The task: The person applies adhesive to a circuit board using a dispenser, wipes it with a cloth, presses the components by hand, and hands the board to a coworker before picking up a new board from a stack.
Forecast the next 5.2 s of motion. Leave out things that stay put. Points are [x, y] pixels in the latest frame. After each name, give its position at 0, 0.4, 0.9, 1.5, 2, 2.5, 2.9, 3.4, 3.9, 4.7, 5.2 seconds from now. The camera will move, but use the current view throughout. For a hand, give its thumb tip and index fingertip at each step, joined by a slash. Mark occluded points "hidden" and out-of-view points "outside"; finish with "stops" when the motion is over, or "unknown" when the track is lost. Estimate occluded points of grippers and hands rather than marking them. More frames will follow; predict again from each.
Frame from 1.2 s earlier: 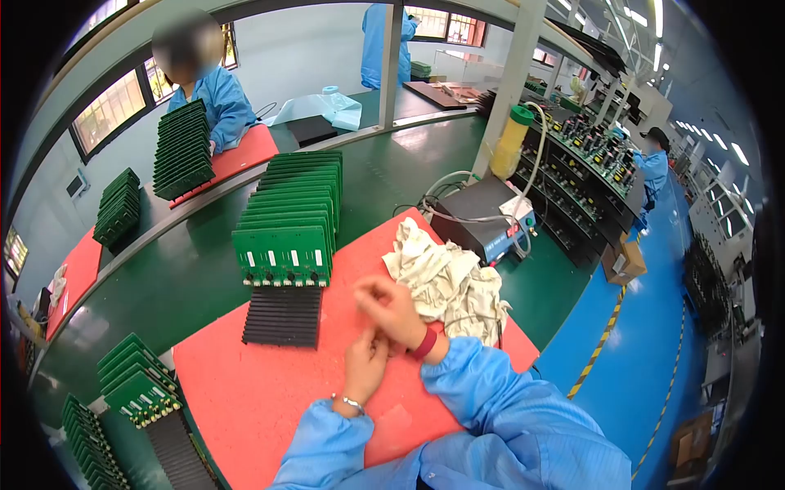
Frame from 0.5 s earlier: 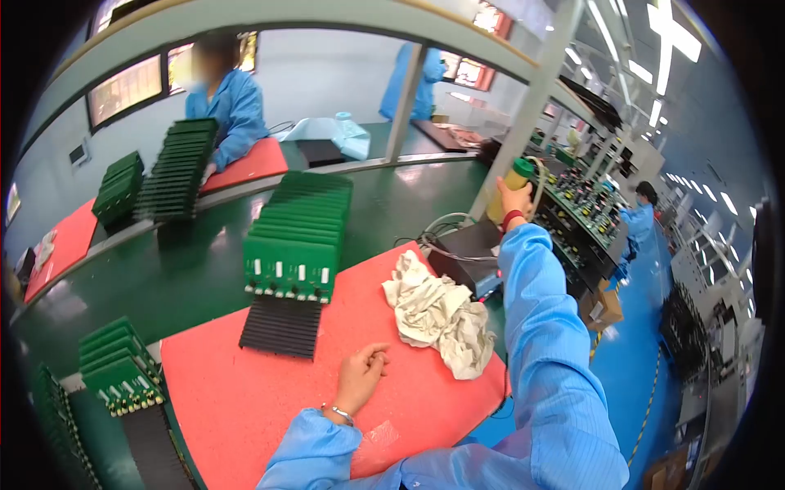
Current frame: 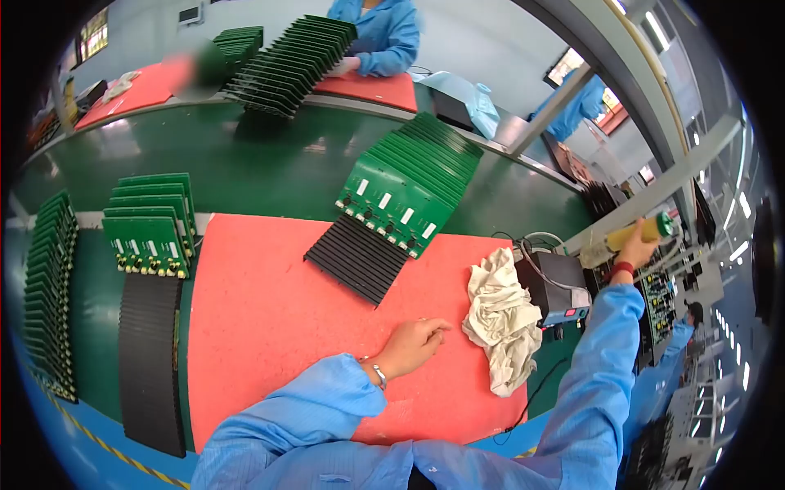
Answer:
yellow glue dispenser with green cap: [638, 233] [638, 284] [579, 316] [616, 291] [602, 379] [605, 414] [554, 383] [513, 346] [499, 342] stops
green circuit board: [392, 206] [392, 206] [392, 206] [394, 205] [412, 215] [459, 204] [394, 319] [378, 335] stops
left hand: [441, 334]/[447, 328] [439, 335]/[448, 328] [405, 293]/[408, 272] [361, 182]/[351, 176] [391, 190]/[382, 177] [433, 184]/[434, 172] [361, 305]/[361, 292] [360, 316]/[362, 307] [365, 323]/[360, 312] stops
right hand: [639, 218]/[654, 229] [665, 290]/[648, 251] [594, 304]/[580, 251] [587, 278]/[592, 240] [592, 381]/[604, 323] [601, 423]/[616, 356] [539, 374]/[553, 313] [519, 338]/[524, 302] [508, 333]/[512, 303] [506, 332]/[512, 303] [512, 337]/[517, 304]

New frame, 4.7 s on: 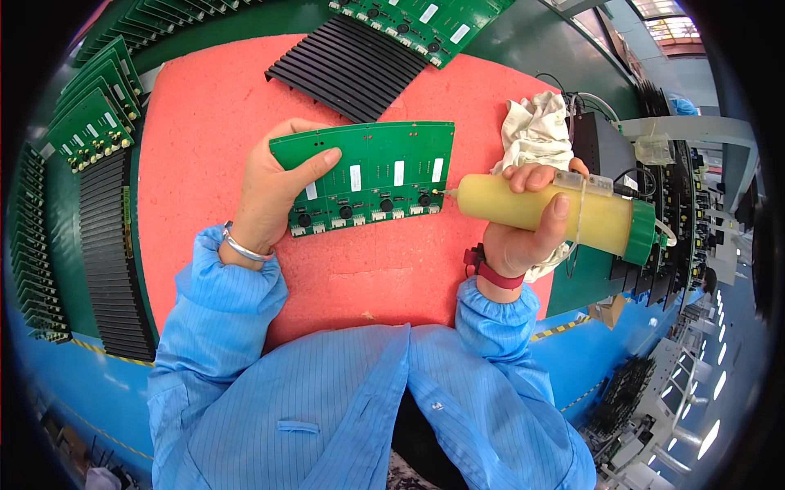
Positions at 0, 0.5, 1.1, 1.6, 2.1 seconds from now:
right hand: [567, 200]/[575, 159] [578, 210]/[584, 160] [553, 192]/[564, 150] [554, 207]/[567, 158] [548, 202]/[564, 156]

